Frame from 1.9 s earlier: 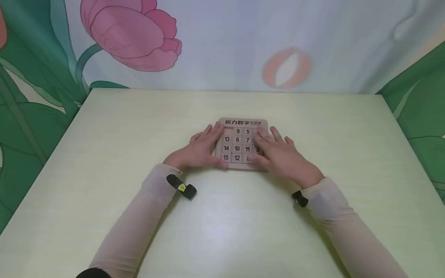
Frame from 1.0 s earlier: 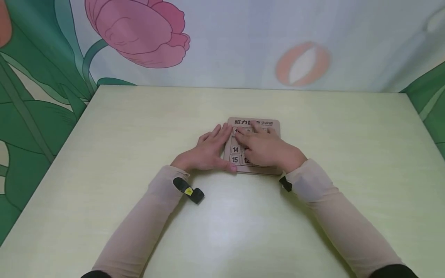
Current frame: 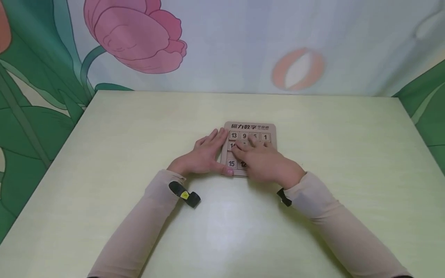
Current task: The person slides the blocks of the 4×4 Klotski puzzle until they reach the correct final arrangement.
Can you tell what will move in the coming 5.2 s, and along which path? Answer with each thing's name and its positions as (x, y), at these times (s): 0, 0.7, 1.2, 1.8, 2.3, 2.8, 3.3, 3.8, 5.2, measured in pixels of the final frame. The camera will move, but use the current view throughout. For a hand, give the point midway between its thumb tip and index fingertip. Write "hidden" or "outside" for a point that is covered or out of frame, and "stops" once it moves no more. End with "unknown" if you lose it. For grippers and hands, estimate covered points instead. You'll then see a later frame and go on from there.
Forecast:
wooden number tile 12: (243, 164) hidden hidden (243, 166) (232, 166) stops
wooden number tile 8: hidden hidden hidden hidden hidden (253, 168) (250, 168) (243, 167) (243, 167)
wooden number tile 4: hidden hidden hidden hidden hidden (265, 169) (265, 169) (265, 169) (254, 168)
right hand: (236, 156) (238, 163) (236, 165) (241, 173) (232, 173) (234, 181) stops

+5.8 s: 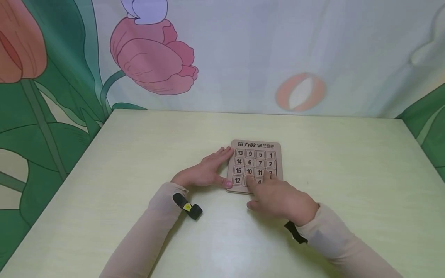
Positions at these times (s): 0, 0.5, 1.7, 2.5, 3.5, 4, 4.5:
wooden number tile 3: (270, 174) (271, 183) hidden hidden (270, 184) hidden hidden
right hand: (246, 186) (244, 193) (257, 175) stops

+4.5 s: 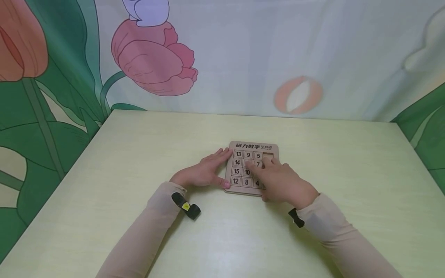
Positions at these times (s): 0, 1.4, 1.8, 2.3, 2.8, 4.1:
wooden number tile 5: (258, 155) (268, 156) stops
wooden number tile 9: (248, 154) (248, 154) (249, 154) (259, 155) stops
right hand: (252, 176) (254, 175) (245, 167) (249, 164) (252, 163) (239, 161)

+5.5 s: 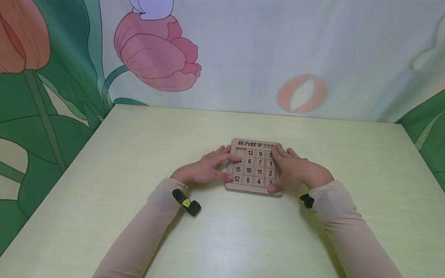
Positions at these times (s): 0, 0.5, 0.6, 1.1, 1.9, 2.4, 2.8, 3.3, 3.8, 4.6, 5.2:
wooden number tile 14: (239, 161) (240, 156) (240, 155) (240, 152) stops
wooden number tile 15: (238, 169) (238, 169) (238, 169) (238, 169) (239, 162) stops
wooden number tile 12: (237, 179) (237, 179) (237, 179) (237, 179) (237, 179) (237, 179) (237, 178) (238, 171) stops
wooden number tile 8: (248, 180) (248, 180) (248, 180) (248, 180) (248, 180) (248, 180) (248, 180) (248, 180) (248, 180) (238, 178) hidden
left hand: (237, 166) (238, 160) (239, 159) (241, 155) (239, 151) (238, 151) (240, 160) (240, 158) (243, 157) (245, 163) (252, 160)

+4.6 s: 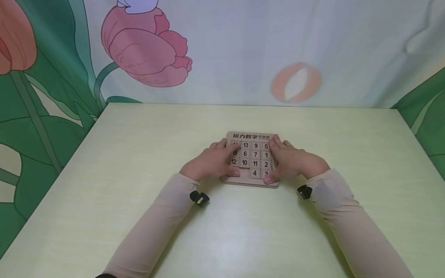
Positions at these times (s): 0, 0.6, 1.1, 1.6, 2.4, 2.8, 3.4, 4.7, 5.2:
wooden number tile 4: (254, 173) (254, 173) (245, 173) hidden hidden hidden (244, 172) stops
wooden number tile 3: (266, 174) (266, 174) (266, 174) (265, 174) (255, 173) stops
wooden number tile 2: (266, 164) (266, 164) (266, 164) (266, 164) (266, 164) (266, 168) (266, 174) stops
left hand: (240, 156) (247, 153) (246, 152) (253, 153) (246, 152) (245, 153) (234, 158) unknown

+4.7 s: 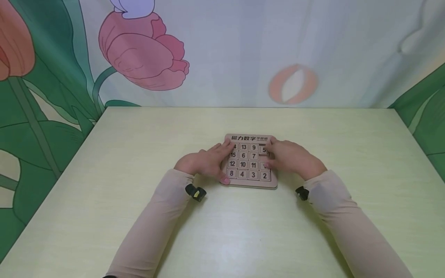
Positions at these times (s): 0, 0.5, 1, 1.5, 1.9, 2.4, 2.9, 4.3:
wooden number tile 9: (254, 148) (254, 148) (254, 148) (254, 147) (256, 148) (264, 148) hidden hidden
right hand: (263, 160) (263, 162) (262, 162) (255, 157) (254, 154) (260, 153) (251, 149) (247, 150)

